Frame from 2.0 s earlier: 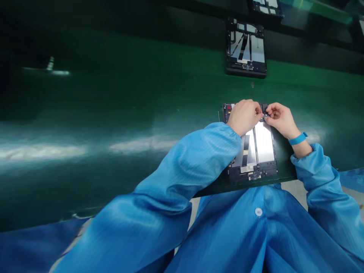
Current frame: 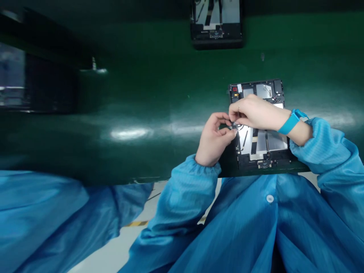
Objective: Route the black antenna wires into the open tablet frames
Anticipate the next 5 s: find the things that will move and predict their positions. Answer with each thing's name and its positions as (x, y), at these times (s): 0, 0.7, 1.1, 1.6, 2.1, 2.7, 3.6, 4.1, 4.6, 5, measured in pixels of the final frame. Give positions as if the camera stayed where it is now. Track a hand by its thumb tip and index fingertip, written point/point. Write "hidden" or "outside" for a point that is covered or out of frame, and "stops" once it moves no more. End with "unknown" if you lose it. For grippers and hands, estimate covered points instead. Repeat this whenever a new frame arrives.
open black tablet frame: (259, 126) (259, 126) (259, 126) (259, 126) (261, 129) (217, 124) hidden hidden outside outside
open black tablet frame: (216, 17) (216, 17) (216, 17) (216, 17) (216, 17) (216, 17) outside outside (256, 128) (259, 134)
left hand: (238, 134)/(229, 120) (237, 128)/(230, 119) (236, 124)/(228, 116) (237, 109)/(225, 104) (243, 101)/(230, 101) (204, 115)/(200, 99) unknown
right hand: (238, 119)/(234, 124) (237, 111)/(233, 116) (238, 109)/(233, 113) (242, 101)/(235, 98) (251, 92)/(242, 85) (252, 128)/(257, 97) (265, 108)/(261, 99) (267, 105)/(264, 98) (276, 97)/(278, 82) (255, 89)/(262, 88)

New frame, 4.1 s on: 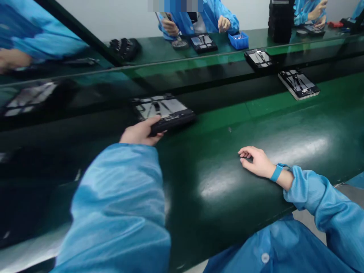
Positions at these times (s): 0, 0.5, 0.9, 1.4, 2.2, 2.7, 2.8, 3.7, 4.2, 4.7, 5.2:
open black tablet frame: (163, 111) (234, 186) (239, 189) stops
left hand: (173, 113)/(168, 121) (231, 217)/(226, 216) (211, 174)/(212, 183) (199, 190)/(201, 189) (217, 182)/(209, 178) (214, 178)/(210, 178) (213, 176)/(211, 177) (227, 176)/(225, 174) (226, 179)/(227, 177) (223, 177)/(223, 180) (222, 175)/(222, 177)
right hand: (242, 160)/(238, 156) (246, 153)/(245, 142) (229, 152)/(235, 148) (226, 156)/(224, 158) (231, 172)/(229, 176) (233, 173)/(229, 176) (233, 173)/(229, 176) (244, 159)/(237, 162) (247, 162)/(245, 160) (247, 160)/(246, 156) (249, 160)/(248, 156)

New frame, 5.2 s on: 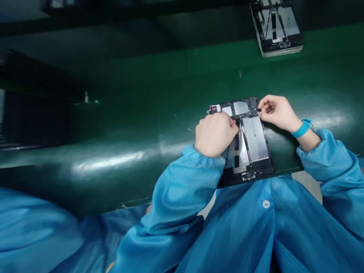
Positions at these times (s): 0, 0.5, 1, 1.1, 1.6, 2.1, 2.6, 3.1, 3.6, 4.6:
left hand: (229, 124)/(228, 127) (228, 127)/(229, 128) (250, 115)/(250, 116) (250, 114)/(250, 116) (254, 113)/(255, 113) (252, 110)/(253, 111) (253, 109)/(254, 111) (207, 151)/(212, 150) (224, 153)/(204, 125) (224, 148)/(215, 135)
right hand: (260, 115)/(259, 110) (259, 115)/(259, 111) (260, 115)/(262, 110) (260, 115)/(262, 110) (257, 114)/(264, 106) (257, 112)/(258, 105) (257, 113)/(258, 106) (234, 137)/(228, 129) (234, 147)/(232, 153) (223, 133)/(221, 139)

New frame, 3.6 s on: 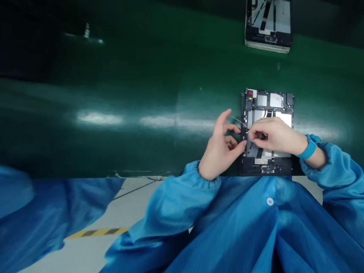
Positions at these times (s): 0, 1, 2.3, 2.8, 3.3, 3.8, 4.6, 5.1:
open tablet frame with silver edge: (269, 20) (269, 20) (269, 20) (269, 20) (269, 20) (269, 20) (269, 20) (270, 49)
left hand: (243, 141)/(229, 108) (243, 137)/(236, 121) (243, 127)/(235, 117) (245, 115)/(235, 102) (252, 108)/(237, 102) (240, 114)/(241, 109) unknown
right hand: (256, 138)/(253, 143) (246, 122)/(244, 127) (247, 113)/(243, 113) (251, 104)/(244, 97) (254, 105)/(246, 98) (285, 124)/(291, 106) (262, 114)/(258, 106) (266, 99)/(262, 97)

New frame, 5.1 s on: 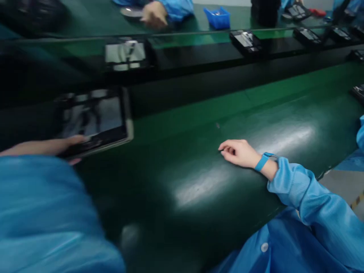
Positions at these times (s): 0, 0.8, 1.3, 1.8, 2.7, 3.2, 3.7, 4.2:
open tablet frame with silver edge: (141, 148) (209, 170) (229, 185) stops
right hand: (221, 154)/(218, 153) (236, 127)/(238, 123) (217, 139)/(220, 140) (206, 142)/(205, 145) (226, 168)/(224, 171) (227, 168)/(223, 172) (230, 167)/(224, 170) (236, 149)/(231, 149)

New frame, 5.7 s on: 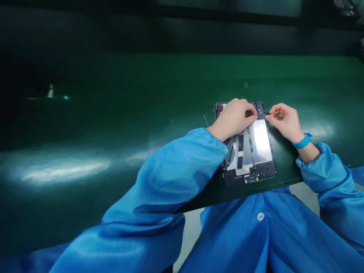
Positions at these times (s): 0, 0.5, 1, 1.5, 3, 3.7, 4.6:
left hand: (254, 115)/(254, 119) (254, 115)/(255, 119) (260, 114)/(261, 117) (254, 111)/(258, 113) (254, 111)/(258, 113) (210, 145)/(216, 145) (226, 160)/(219, 137)
right hand: (266, 117)/(269, 115) (265, 118)/(269, 116) (257, 110)/(266, 110) (260, 114)/(266, 105) (262, 115)/(267, 105) (222, 149)/(220, 142) (222, 137)/(221, 145)

